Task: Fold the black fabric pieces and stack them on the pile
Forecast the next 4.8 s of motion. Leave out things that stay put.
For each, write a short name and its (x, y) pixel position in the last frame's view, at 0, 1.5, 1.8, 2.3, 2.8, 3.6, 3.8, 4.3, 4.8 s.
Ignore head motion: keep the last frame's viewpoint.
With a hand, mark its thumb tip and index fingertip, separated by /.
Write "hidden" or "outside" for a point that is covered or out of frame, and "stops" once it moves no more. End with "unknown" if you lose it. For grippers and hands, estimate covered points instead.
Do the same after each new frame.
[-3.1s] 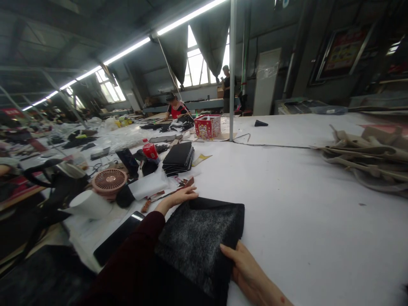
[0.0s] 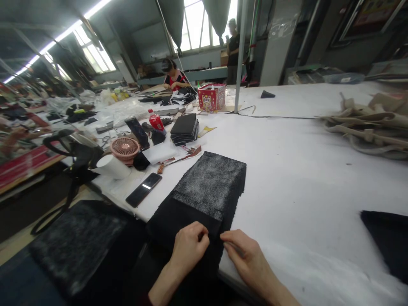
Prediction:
black fabric piece: (182, 234) (227, 221) (328, 281) (305, 269) (300, 260) (289, 244) stops
left hand: (204, 235)/(208, 238) (267, 257)/(268, 254) (307, 265)/(324, 255) (286, 238)/(288, 235) (281, 228)/(287, 225) (275, 220)/(283, 211) stops
right hand: (228, 243)/(220, 241) (278, 223)/(261, 226) (327, 238)/(319, 246) (302, 227)/(295, 222) (297, 224)/(288, 216) (294, 228)/(283, 215) stops

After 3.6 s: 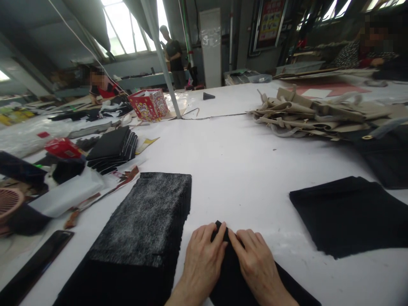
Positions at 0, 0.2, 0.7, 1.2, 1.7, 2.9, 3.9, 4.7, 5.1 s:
black fabric piece: (233, 276) (231, 273) (231, 272) (231, 272) (231, 271) outside outside outside outside
left hand: (221, 242)/(227, 225) (220, 241)/(227, 224) (220, 242)/(225, 224) (220, 241)/(226, 223) (219, 241)/(225, 222) (219, 244)/(229, 227) (225, 256)/(239, 237) (238, 265)/(259, 252) (245, 271)/(270, 260)
right hand: (239, 245)/(227, 230) (238, 245)/(227, 233) (238, 245)/(227, 232) (238, 244)/(226, 232) (238, 245)/(226, 232) (242, 247)/(232, 237) (262, 264)/(249, 252) (286, 284)/(270, 270) (300, 295)/(282, 278)

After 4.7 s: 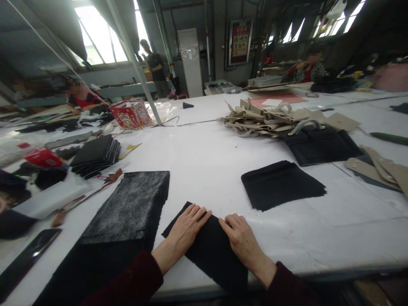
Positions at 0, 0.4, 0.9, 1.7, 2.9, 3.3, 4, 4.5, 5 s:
black fabric piece: (209, 247) (210, 247) (211, 245) (210, 246) (214, 238) (268, 231) (256, 188) stops
black fabric piece: hidden hidden hidden hidden hidden hidden (89, 275) (69, 298) (71, 289)
left hand: (199, 223)/(213, 213) (203, 226)/(220, 217) (209, 229)/(228, 221) (212, 233)/(237, 224) (204, 217)/(204, 221) (239, 212)/(244, 209) (160, 226)/(158, 228) (125, 262)/(130, 263) (115, 261)/(121, 261)
right hand: (227, 227)/(218, 221) (234, 232)/(226, 225) (242, 236)/(234, 228) (248, 240)/(241, 235) (235, 235)/(232, 226) (290, 212)/(277, 206) unknown

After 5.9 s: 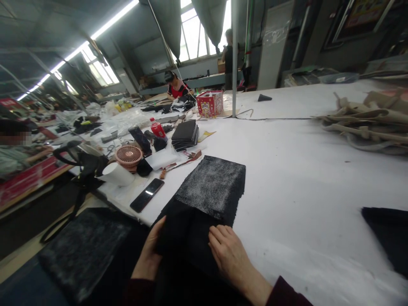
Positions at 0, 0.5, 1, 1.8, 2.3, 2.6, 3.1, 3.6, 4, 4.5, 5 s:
black fabric piece: hidden hidden (323, 282) (305, 270) (301, 256) (297, 247) (294, 239) (292, 240) (293, 242) (298, 254) (299, 263)

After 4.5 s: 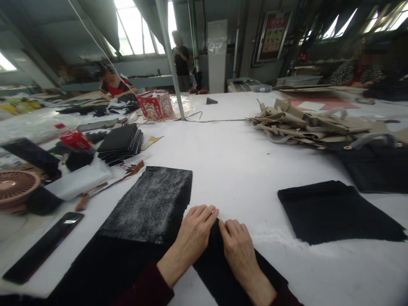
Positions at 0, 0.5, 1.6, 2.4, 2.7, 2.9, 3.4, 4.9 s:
black fabric piece: (226, 268) (228, 273) (231, 281) (234, 281) (236, 279) (235, 280) (241, 281) (241, 277)
left hand: (209, 221)/(218, 211) (207, 227)/(219, 213) (216, 238)/(233, 228) (227, 249)/(248, 242) (234, 256)/(253, 247) (237, 258)/(258, 251) (238, 261)/(270, 256) (240, 264)/(275, 263)
right hand: (226, 230)/(219, 223) (228, 231)/(220, 222) (248, 251)/(238, 242) (267, 268)/(255, 254) (272, 273)/(261, 258) (276, 276)/(266, 261) (283, 283)/(274, 266) (290, 288)/(278, 270)

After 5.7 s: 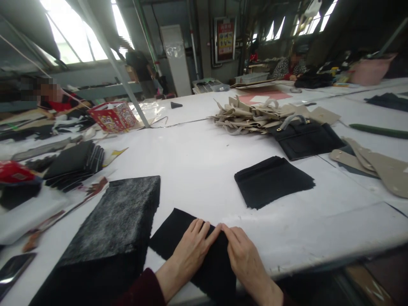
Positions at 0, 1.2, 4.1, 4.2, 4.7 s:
black fabric piece: (199, 253) (228, 233) (257, 186) stops
black fabric piece: hidden hidden hidden (85, 299) (205, 260)
left hand: (206, 241)/(221, 226) (208, 223)/(211, 220) unknown
right hand: (232, 242)/(219, 226) (258, 239)/(246, 227) (137, 252)/(135, 251) (160, 228)/(158, 237) (201, 222)/(200, 217)

